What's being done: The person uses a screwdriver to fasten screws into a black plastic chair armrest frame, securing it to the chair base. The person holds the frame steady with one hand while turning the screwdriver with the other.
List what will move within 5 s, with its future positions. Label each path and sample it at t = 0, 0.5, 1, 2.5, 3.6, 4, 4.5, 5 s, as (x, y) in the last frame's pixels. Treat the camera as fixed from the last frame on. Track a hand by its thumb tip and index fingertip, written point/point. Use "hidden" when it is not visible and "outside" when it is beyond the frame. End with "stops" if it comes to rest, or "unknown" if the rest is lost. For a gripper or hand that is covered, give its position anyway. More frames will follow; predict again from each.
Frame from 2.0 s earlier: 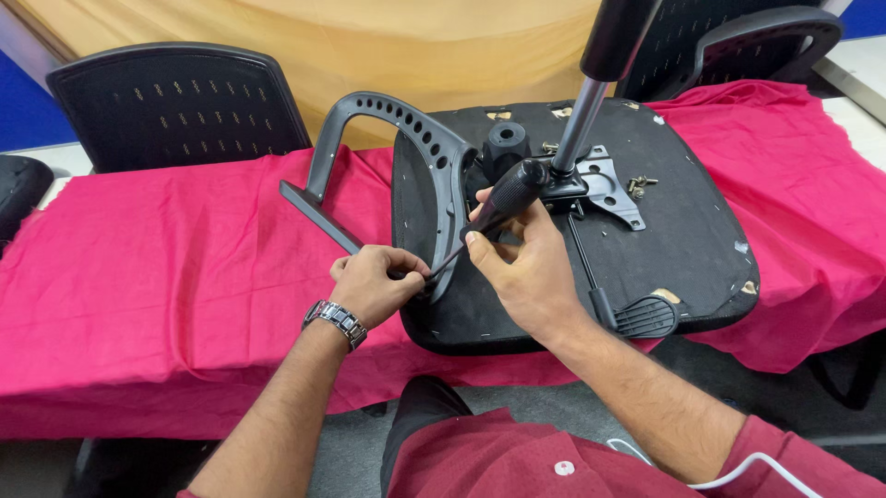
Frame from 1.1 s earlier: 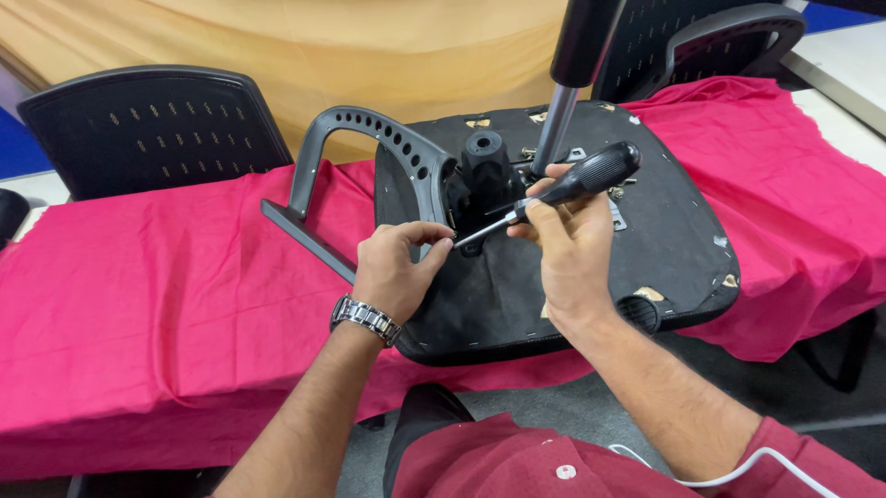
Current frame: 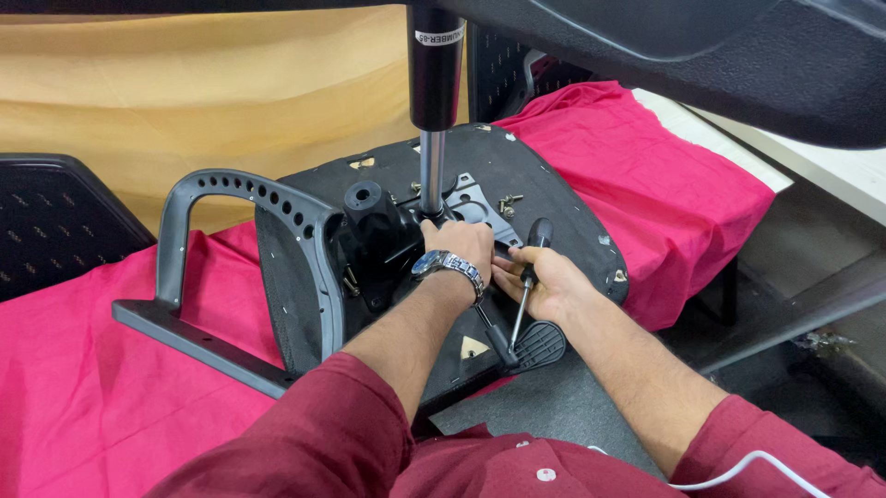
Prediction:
black-handled screwdriver: (530, 268) (537, 257) (430, 270) (361, 303) (338, 306) (232, 282) (135, 332) (134, 339)
black plastic armrest frame with holes: (296, 219) (296, 219) (295, 215) (353, 246) (238, 403) (206, 412) (240, 421) (240, 422)
left hand: (484, 260)/(483, 259) (461, 256)/(466, 244) (356, 323)/(296, 284) (207, 414)/(150, 443) (34, 444)/(28, 436) (45, 459)/(41, 464) (111, 438)/(129, 418) (134, 429)/(144, 419)
right hand: (518, 253)/(511, 255) (523, 237)/(518, 236) (409, 261)/(404, 257) (311, 314)/(332, 317) (304, 309)/(330, 329) (215, 282)/(215, 303) (102, 351)/(134, 345) (101, 363)/(133, 356)

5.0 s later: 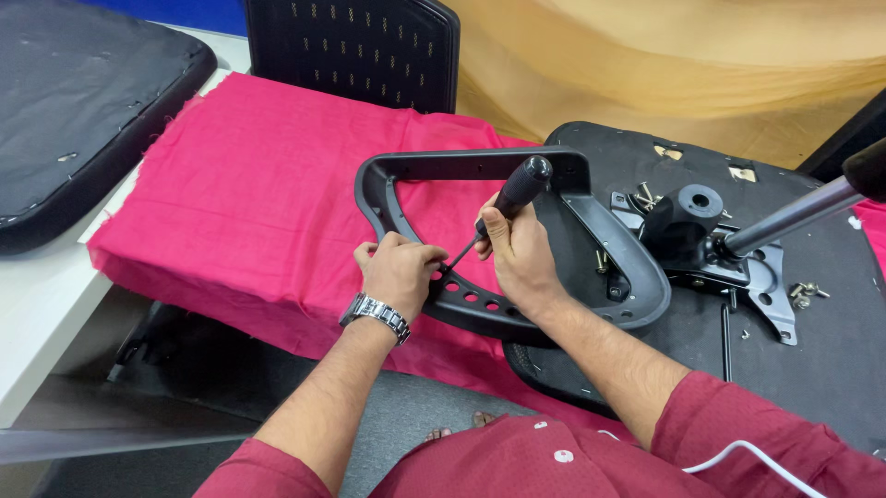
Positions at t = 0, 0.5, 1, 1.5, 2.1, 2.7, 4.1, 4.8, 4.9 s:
black-handled screwdriver: (507, 205) (472, 193) (434, 190) (434, 191) (434, 193) (434, 193) (425, 192) (441, 190) (439, 190)
black plastic armrest frame with holes: (472, 303) (472, 307) (472, 310) (486, 319) stops
right hand: (486, 210)/(488, 215) (449, 208)/(460, 209) (421, 212)/(434, 187) (415, 217)/(425, 190) (411, 223)/(423, 201) (419, 227)/(426, 205) (426, 216)/(421, 185) (426, 210)/(424, 180) (418, 211)/(422, 183)

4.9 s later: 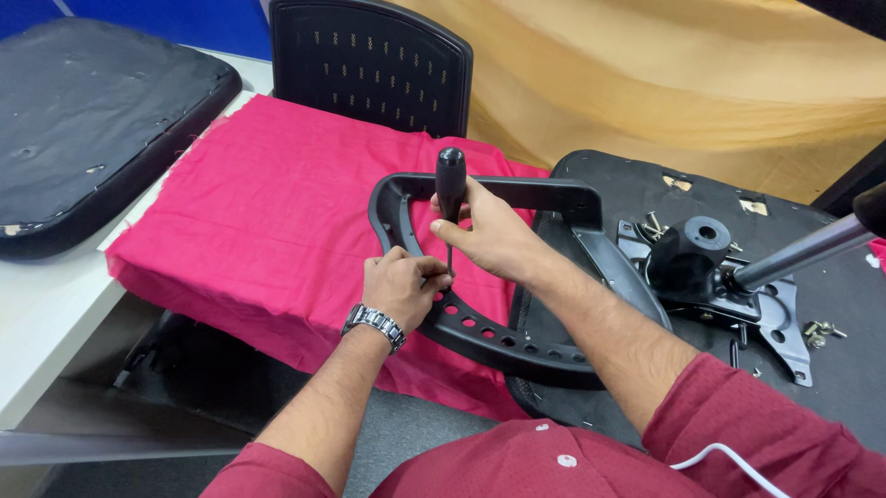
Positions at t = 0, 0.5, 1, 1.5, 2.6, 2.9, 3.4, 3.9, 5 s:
right hand: (429, 225)/(434, 199) (439, 227)/(435, 191) (437, 231)/(441, 206) (444, 230)/(444, 199) (437, 237)/(438, 216) (433, 239)/(436, 216) (441, 238)/(439, 207) (441, 235)/(440, 208) (428, 239)/(436, 221)

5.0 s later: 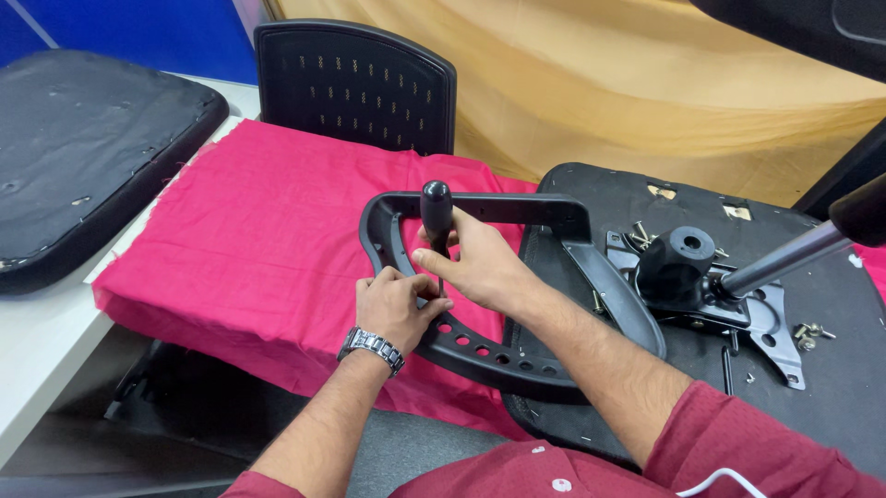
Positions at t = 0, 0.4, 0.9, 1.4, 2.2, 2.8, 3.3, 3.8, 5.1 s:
black-handled screwdriver: (438, 234) (432, 231) (437, 228) (424, 233) (430, 236) (429, 239) (424, 240) (420, 241) (428, 232)
right hand: (418, 258)/(426, 239) (428, 256)/(425, 226) (433, 249)/(434, 221) (419, 254)/(422, 219) (413, 262)/(422, 230) (413, 263)/(427, 243) (411, 262)/(423, 238) (408, 265)/(420, 239) (420, 254)/(425, 221)

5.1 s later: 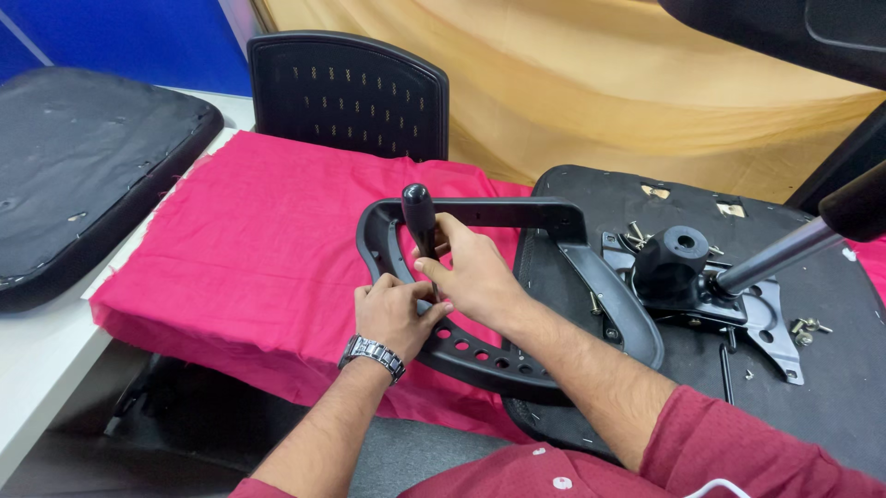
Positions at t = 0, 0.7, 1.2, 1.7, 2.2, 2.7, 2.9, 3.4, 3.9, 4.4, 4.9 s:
right hand: (417, 260)/(421, 227) (415, 262)/(416, 234) (409, 272)/(417, 251) (410, 273)/(416, 253) (417, 268)/(423, 247) (426, 262)/(426, 233) (414, 273)/(425, 256) (415, 269)/(424, 247) (411, 275)/(421, 250) (415, 268)/(429, 243) (422, 265)/(437, 243)

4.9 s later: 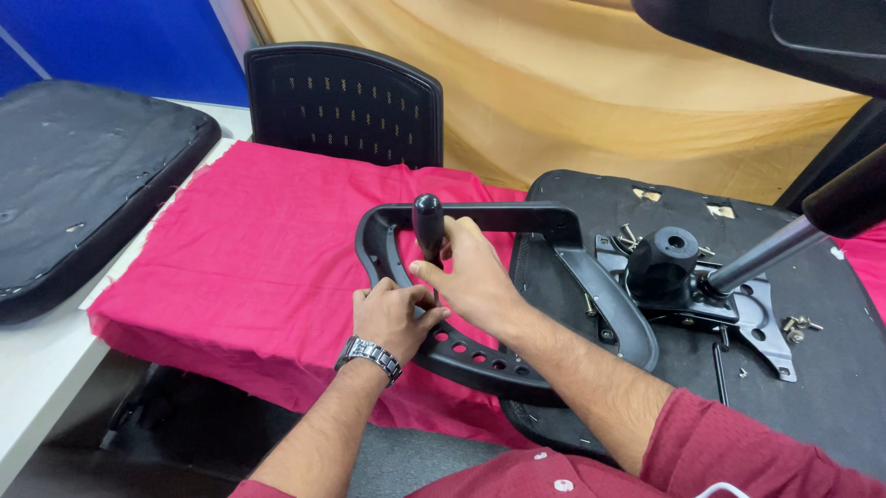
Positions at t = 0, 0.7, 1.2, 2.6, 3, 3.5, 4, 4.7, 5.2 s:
right hand: (418, 268)/(432, 246) (414, 268)/(421, 241) (423, 260)/(427, 229) (436, 261)/(438, 228) (425, 269)/(433, 244) (422, 270)/(431, 235) (424, 267)/(435, 239) (434, 264)/(435, 237) (431, 265)/(431, 240)

